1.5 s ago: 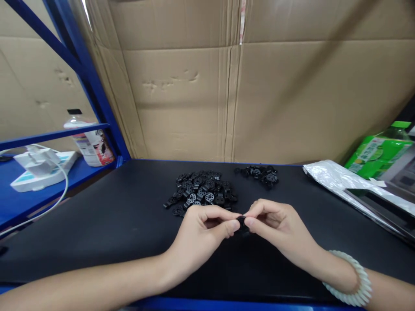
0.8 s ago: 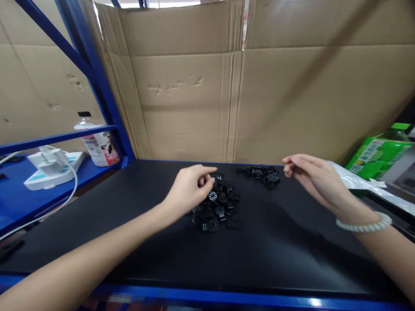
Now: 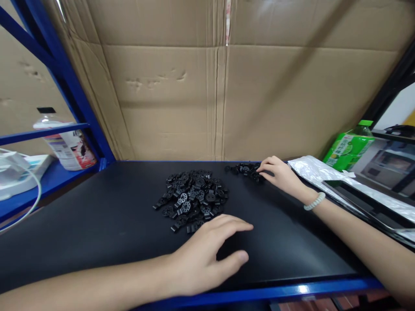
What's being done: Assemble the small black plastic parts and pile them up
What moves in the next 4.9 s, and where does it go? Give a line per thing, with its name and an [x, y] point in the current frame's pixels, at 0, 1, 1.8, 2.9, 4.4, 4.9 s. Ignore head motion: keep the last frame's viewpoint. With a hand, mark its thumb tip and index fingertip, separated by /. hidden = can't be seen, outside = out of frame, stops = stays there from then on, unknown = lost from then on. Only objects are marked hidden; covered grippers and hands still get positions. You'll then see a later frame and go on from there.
small black plastic part: [259, 172] [231, 219] [231, 221] [232, 221] hidden hidden
small black plastic part: hidden hidden hidden hidden [261, 163] [233, 208]
left hand: [245, 254]/[256, 229] [234, 220]/[228, 218] [231, 219]/[228, 220] [232, 217]/[230, 218] [236, 243]/[255, 232] [234, 225]/[234, 205]
right hand: [261, 171]/[257, 173] [236, 217]/[232, 216] [231, 226]/[235, 226] [232, 216]/[236, 226] [265, 162]/[259, 163] [234, 208]/[232, 205]

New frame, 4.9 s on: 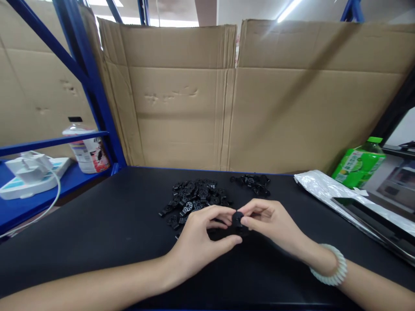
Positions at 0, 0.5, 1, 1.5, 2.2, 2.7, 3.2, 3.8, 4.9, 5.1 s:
small black plastic part: [238, 219] [237, 227] [230, 213] hidden hidden hidden hidden hidden hidden hidden
small black plastic part: hidden hidden hidden hidden [246, 206] [239, 230] [239, 230] [240, 232] hidden hidden
left hand: [239, 237]/[239, 217] [237, 228]/[233, 228] [225, 210]/[227, 211] [234, 237]/[247, 232] [234, 236]/[240, 222] [240, 236]/[234, 218] [242, 233]/[231, 223] [240, 231]/[230, 227] [217, 191]/[218, 190] [214, 189]/[217, 187]
right hand: [240, 219]/[237, 216] [238, 225]/[235, 227] [241, 215]/[234, 210] [275, 178]/[272, 178] [250, 203]/[242, 200] [241, 223]/[236, 223] [241, 226]/[238, 230] [240, 225]/[245, 236] [275, 171]/[270, 174] [280, 168]/[275, 171]

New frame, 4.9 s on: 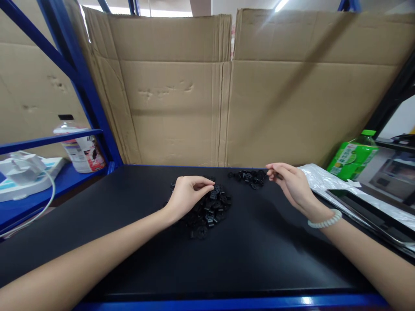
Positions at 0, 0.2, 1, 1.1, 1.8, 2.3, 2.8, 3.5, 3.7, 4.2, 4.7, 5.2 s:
small black plastic part: hidden hidden [261, 174] [257, 182] [233, 217] [236, 225] [237, 226] [236, 223] [238, 223] [213, 192] hidden hidden
left hand: [215, 187]/[216, 186] [212, 185]/[215, 183] [237, 236]/[248, 229] [235, 228]/[241, 213] [237, 224]/[233, 215] [236, 219]/[234, 217] [237, 220]/[236, 218] [234, 217]/[234, 215] [236, 220]/[238, 217] [212, 186]/[216, 185] [224, 206]/[230, 204] [239, 238]/[248, 230]
right hand: [272, 166]/[267, 168] [277, 163]/[272, 165] [262, 174]/[261, 176] [259, 179]/[257, 181] [239, 213]/[236, 223] [236, 218]/[237, 225] [237, 217]/[241, 228] [238, 219]/[239, 224] [236, 222]/[241, 225] [258, 179]/[252, 183] [258, 183]/[254, 174] [257, 182]/[255, 183]

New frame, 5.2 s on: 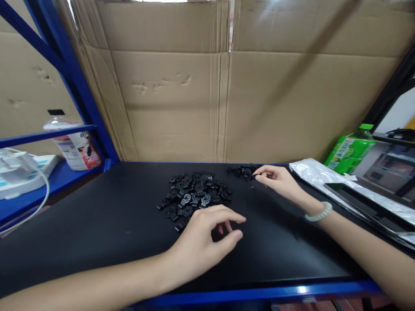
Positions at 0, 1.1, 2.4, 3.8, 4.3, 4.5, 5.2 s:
small black plastic part: [252, 178] [235, 211] hidden hidden hidden hidden hidden
small black plastic part: hidden hidden hidden [237, 197] [238, 208] [237, 210] [236, 215]
left hand: [239, 232]/[248, 224] [235, 212]/[235, 201] [199, 174]/[203, 172] [235, 224]/[235, 206] [239, 220]/[237, 203] [240, 222]/[238, 203] [235, 211]/[237, 208]
right hand: [256, 177]/[254, 177] [236, 212]/[241, 212] [250, 181]/[244, 184] [242, 193]/[239, 185] [239, 204]/[242, 202] [239, 204]/[242, 203] [237, 209]/[240, 217]

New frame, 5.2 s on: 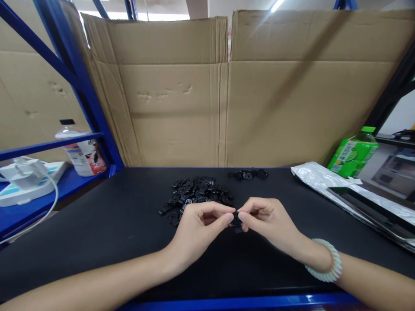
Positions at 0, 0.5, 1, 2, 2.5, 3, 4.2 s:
small black plastic part: [237, 220] [197, 184] hidden hidden hidden hidden hidden
small black plastic part: hidden hidden [265, 173] [234, 197] [233, 210] [233, 217] hidden
left hand: [235, 217]/[238, 214] [198, 176]/[199, 177] [231, 230]/[242, 228] [234, 219]/[229, 200] [236, 220]/[232, 204] [230, 215]/[230, 214] [213, 189]/[219, 191]
right hand: [237, 214]/[240, 223] [249, 187]/[242, 191] [274, 173]/[268, 170] [241, 204]/[239, 203] [235, 219]/[245, 216] [234, 217]/[236, 218] [263, 172]/[260, 172]

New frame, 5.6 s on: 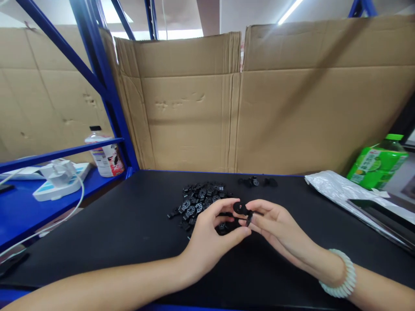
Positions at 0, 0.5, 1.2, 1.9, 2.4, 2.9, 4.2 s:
small black plastic part: [243, 211] [243, 223] [246, 227] [241, 224] hidden hidden hidden
small black plastic part: [271, 182] [271, 182] [271, 182] [271, 182] hidden hidden [249, 227]
left hand: [249, 231]/[242, 204] [239, 220]/[245, 212] [243, 225]/[246, 220] [236, 218]/[243, 216] [210, 183]/[213, 182] [255, 260]/[267, 258] [245, 227]/[246, 219]
right hand: [249, 216]/[247, 209] [247, 222]/[245, 224] [248, 223]/[249, 232] [246, 219]/[242, 223] [269, 181]/[262, 185] [276, 181]/[276, 183] [249, 220]/[246, 223]

